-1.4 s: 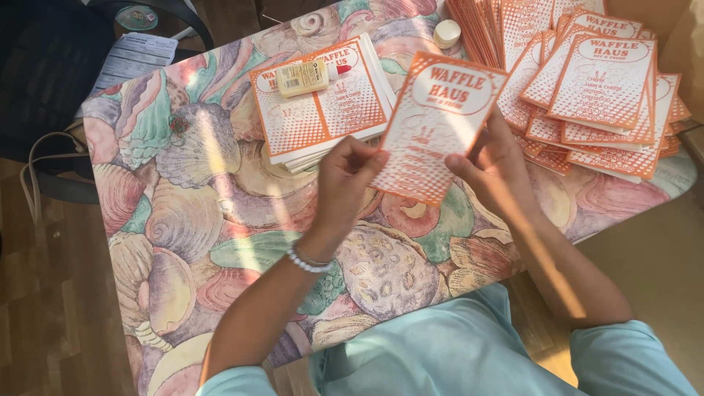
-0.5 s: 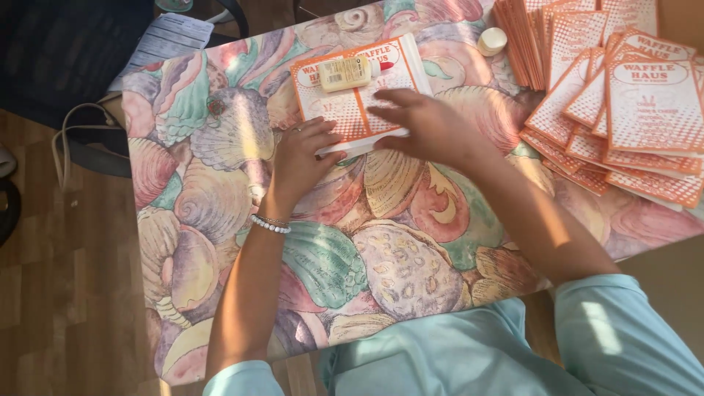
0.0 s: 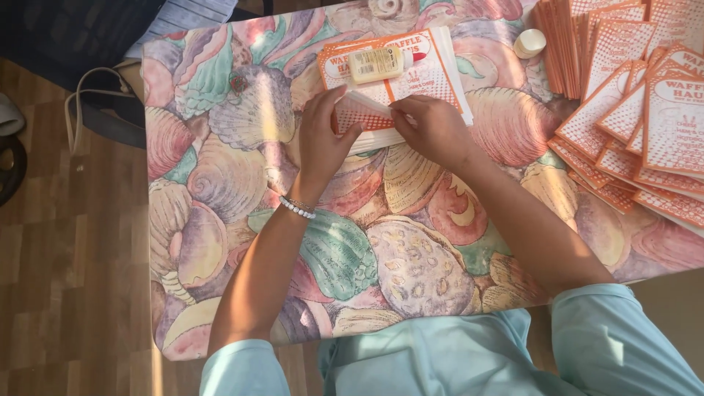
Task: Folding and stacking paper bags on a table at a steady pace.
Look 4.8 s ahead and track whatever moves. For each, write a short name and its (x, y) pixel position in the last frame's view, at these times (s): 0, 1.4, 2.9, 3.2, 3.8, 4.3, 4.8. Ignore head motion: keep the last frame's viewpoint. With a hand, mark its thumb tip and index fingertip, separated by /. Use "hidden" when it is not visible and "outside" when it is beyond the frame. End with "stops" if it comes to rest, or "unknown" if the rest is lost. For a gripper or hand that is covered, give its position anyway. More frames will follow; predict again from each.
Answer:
small glue bottle with red tip: (378, 64) (378, 64) (387, 93) (378, 61) (384, 60) stops
bunch of printed Waffle Haus paper sheets: (387, 88) (390, 89) (403, 11) outside (403, 126) (403, 137) (398, 139)
left hand: (364, 121)/(346, 88) (357, 114)/(341, 112) (337, 5)/(335, 8) (320, 0)/(313, 13) (332, 123)/(333, 128) (327, 143)/(338, 142) (330, 148)/(342, 142)
right hand: (394, 113)/(392, 111) (386, 119)/(387, 113) (409, 108)/(385, 75) (377, 84)/(380, 46) (421, 137)/(452, 124) (444, 147)/(461, 122) (448, 144)/(476, 97)

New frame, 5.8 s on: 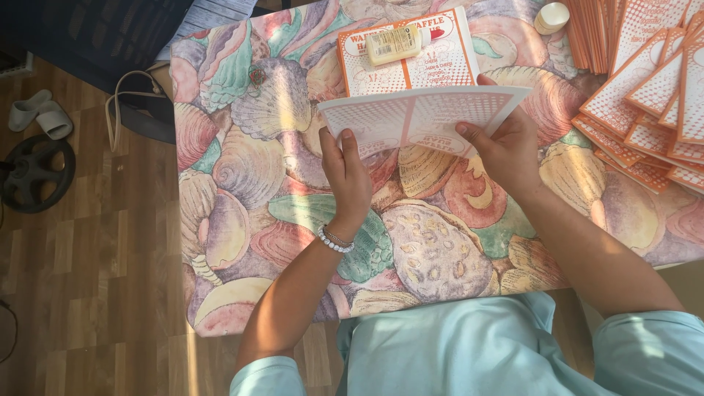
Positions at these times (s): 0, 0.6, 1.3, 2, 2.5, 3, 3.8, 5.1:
bunch of printed Waffle Haus paper sheets: (409, 121) (410, 112) (415, 112) (403, 109) (436, 202) stops
left hand: (344, 136)/(353, 131) (344, 133)/(353, 130) (348, 134)/(357, 130) (348, 132)/(354, 132) (364, 204)/(373, 201) (374, 167)/(378, 158) (377, 166)/(377, 166) (378, 168)/(388, 166)
right hand: (460, 126)/(484, 79) (459, 127)/(474, 99) (460, 126)/(475, 105) (387, 94)/(398, 46) (411, 146)/(423, 143) (413, 161)/(412, 160) (411, 160)/(409, 149) (431, 167)/(419, 165)

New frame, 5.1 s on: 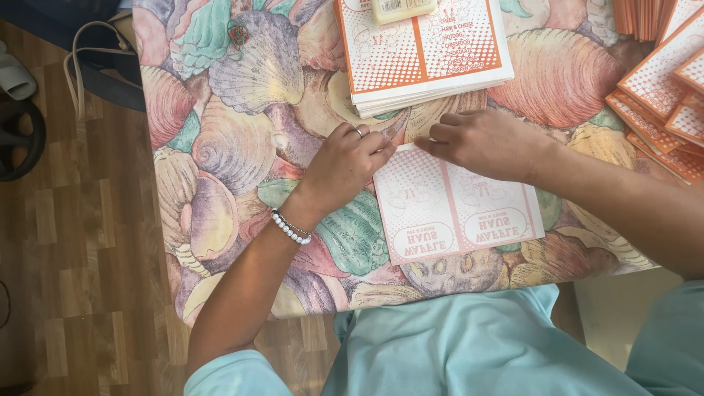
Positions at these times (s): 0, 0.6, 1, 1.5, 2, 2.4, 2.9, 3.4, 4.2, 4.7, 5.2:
left hand: (384, 152)/(396, 150) (388, 152)/(392, 150) (389, 157)/(384, 158) (369, 155)/(368, 157) (398, 175)/(408, 145) (397, 177)/(416, 144) (404, 171)/(426, 140) (408, 176)/(425, 140) (422, 170)/(434, 143) (429, 168)/(450, 136) (432, 173)/(448, 136)
right hand: (445, 150)/(431, 148) (448, 151)/(428, 146) (447, 151)/(422, 148) (446, 150)/(422, 147) (448, 150)/(444, 148) (451, 150)/(445, 146) (467, 147)/(459, 143) (470, 144)/(466, 144) (489, 139)/(492, 144) (487, 139)/(479, 139) (509, 134)/(507, 138)

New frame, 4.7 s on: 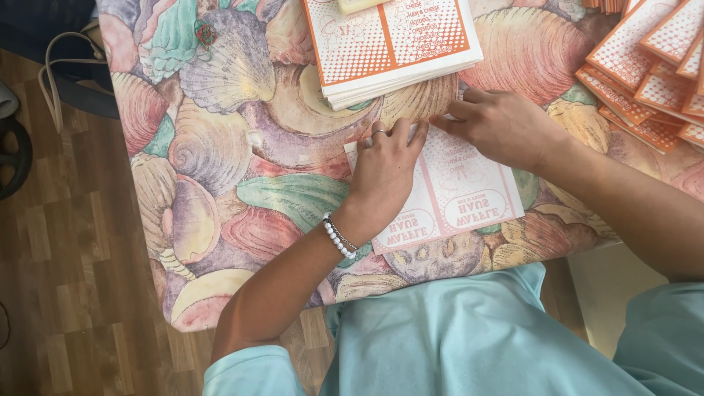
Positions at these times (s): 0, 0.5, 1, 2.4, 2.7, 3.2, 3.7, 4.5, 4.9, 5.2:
bunch of printed Waffle Haus paper sheets: (430, 181) (430, 180) (431, 180) (430, 182) (430, 185) (431, 181) (486, 145) (418, 142) (415, 198) (413, 198)
left hand: (402, 157)/(421, 124) (406, 161)/(418, 124) (402, 154)/(427, 121) (361, 160)/(376, 138) (356, 163)/(373, 142) (438, 149)/(424, 109) (458, 143)/(443, 121) (387, 146)/(373, 165) (383, 209)/(383, 177) (332, 171)/(326, 159)
right hand: (457, 124)/(449, 124) (479, 117)/(478, 122) (504, 117)/(486, 111) (449, 128)/(450, 132) (422, 140)/(423, 144) (484, 116)/(479, 120) (556, 68)/(544, 54) (332, 96)/(339, 83) (342, 111)/(349, 111) (342, 141)/(341, 135)

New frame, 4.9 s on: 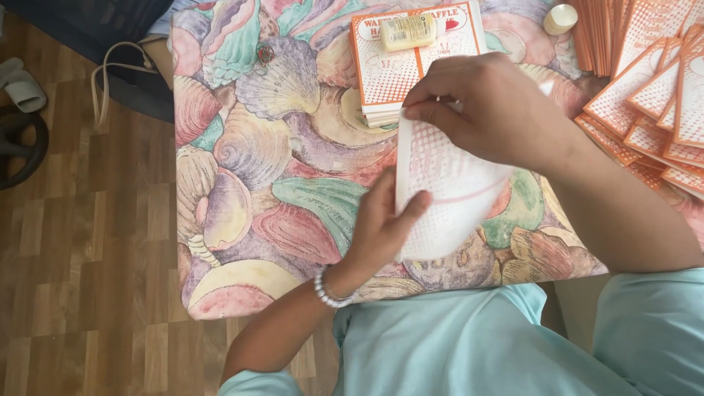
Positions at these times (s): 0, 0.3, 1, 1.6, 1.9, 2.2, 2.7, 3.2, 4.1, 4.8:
bunch of printed Waffle Haus paper sheets: (456, 187) (437, 205) (438, 205) (436, 204) (436, 204) (435, 205) (436, 205) (435, 204) (441, 205) (443, 203)
left hand: (428, 195)/(424, 174) (373, 172)/(365, 164) (388, 191)/(372, 164) (387, 192)/(369, 158) (388, 190)/(369, 156) (387, 189)/(370, 152) (387, 190)/(372, 157) (386, 190)/(371, 156) (393, 188)/(393, 150) (393, 188)/(403, 150)
right hand: (407, 109)/(411, 111) (380, 151)/(379, 146) (376, 152)/(378, 148) (377, 153)/(378, 148) (388, 159)/(385, 161) (395, 161)/(397, 161) (394, 159)/(401, 163) (391, 159)/(392, 160) (465, 146)/(460, 148) (460, 153)/(448, 152)

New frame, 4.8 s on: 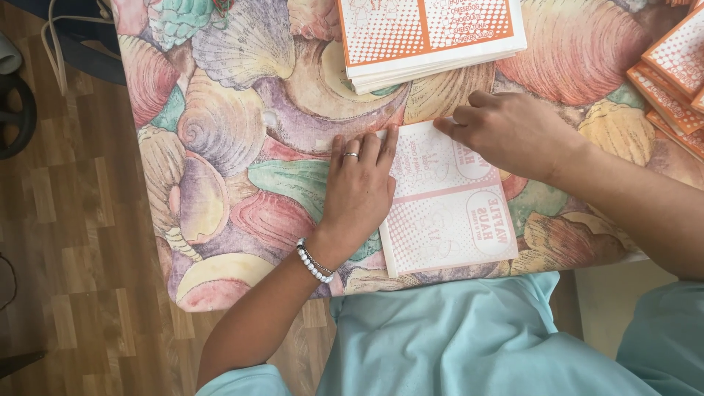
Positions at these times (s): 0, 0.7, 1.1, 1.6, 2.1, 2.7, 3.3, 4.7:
bunch of printed Waffle Haus paper sheets: (442, 191) (443, 192) (443, 192) (443, 193) (443, 191) (443, 192) (442, 192) (444, 163)
left hand: (384, 173)/(394, 127) (384, 173)/(397, 127) (392, 163)/(401, 132) (397, 162)/(410, 124) (397, 157)/(416, 121) (386, 157)/(401, 127) (384, 157)/(397, 129) (410, 126)/(384, 128)
right hand: (467, 128)/(452, 127) (466, 126)/(449, 123) (468, 128)/(469, 124) (483, 123)/(469, 117) (508, 110)/(510, 121) (463, 123)/(463, 125) (443, 128)/(443, 131) (483, 152)/(479, 92)

